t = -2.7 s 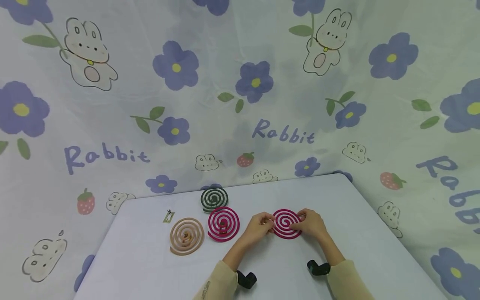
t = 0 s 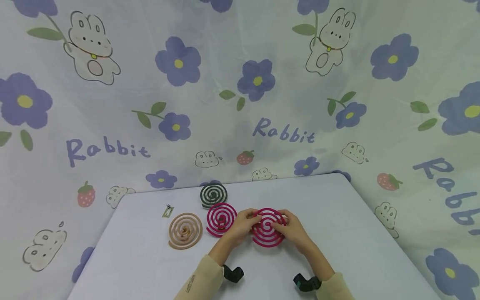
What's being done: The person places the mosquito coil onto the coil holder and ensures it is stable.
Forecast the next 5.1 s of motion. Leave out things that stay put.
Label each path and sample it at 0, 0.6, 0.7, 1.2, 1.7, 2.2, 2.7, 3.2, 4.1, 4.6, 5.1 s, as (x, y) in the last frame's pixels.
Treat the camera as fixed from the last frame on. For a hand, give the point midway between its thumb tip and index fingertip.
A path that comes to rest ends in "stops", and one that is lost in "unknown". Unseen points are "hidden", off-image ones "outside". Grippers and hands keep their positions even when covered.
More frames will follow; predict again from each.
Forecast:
pink mosquito coil: (268, 227) (261, 226) (259, 225) (252, 225) (245, 227) (235, 227) (221, 228) (207, 225) (188, 224) (181, 216) (172, 199)
left hand: (258, 217) (250, 216) (248, 216) (240, 219) (232, 220) (222, 221) (209, 221) (194, 219) (176, 217) (169, 211) (160, 193)
right hand: (268, 221) (262, 221) (261, 221) (254, 222) (245, 220) (236, 221) (222, 220) (207, 217) (190, 219) (182, 212) (172, 195)

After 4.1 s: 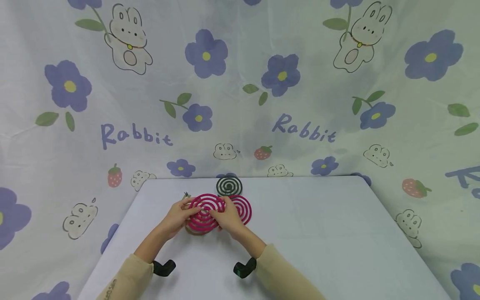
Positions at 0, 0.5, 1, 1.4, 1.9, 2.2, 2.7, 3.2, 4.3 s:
pink mosquito coil: (205, 212) (199, 204) (191, 187) (186, 174) (185, 173) (187, 177) (187, 182) (186, 185) (188, 193)
left hand: (194, 205) (188, 198) (180, 180) (176, 168) (177, 168) (177, 170) (179, 176) (177, 180) (178, 192)
right hand: (207, 207) (200, 200) (192, 183) (185, 171) (185, 172) (186, 174) (187, 180) (188, 184) (188, 192)

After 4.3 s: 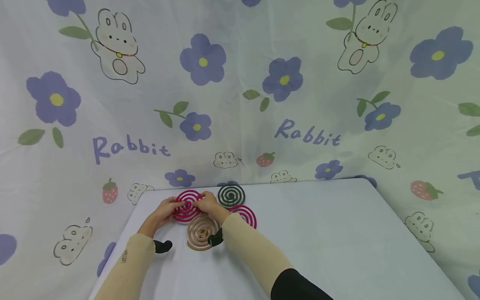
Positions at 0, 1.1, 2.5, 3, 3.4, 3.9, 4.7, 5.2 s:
pink mosquito coil: (188, 205) (191, 207) (196, 206) (196, 205) (196, 207) stops
left hand: (177, 204) (180, 208) (186, 202) (186, 200) (185, 202) stops

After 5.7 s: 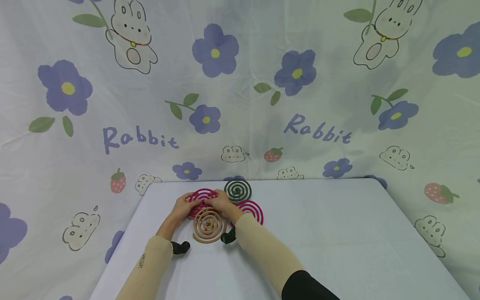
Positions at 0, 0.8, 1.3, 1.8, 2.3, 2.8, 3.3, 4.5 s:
left hand: (193, 199) (193, 200) (192, 200) (191, 199) (186, 201) (182, 205) (175, 212) (169, 216)
right hand: (201, 199) (202, 199) (202, 200) (204, 199) (207, 197) (211, 196) (219, 201) (274, 208)

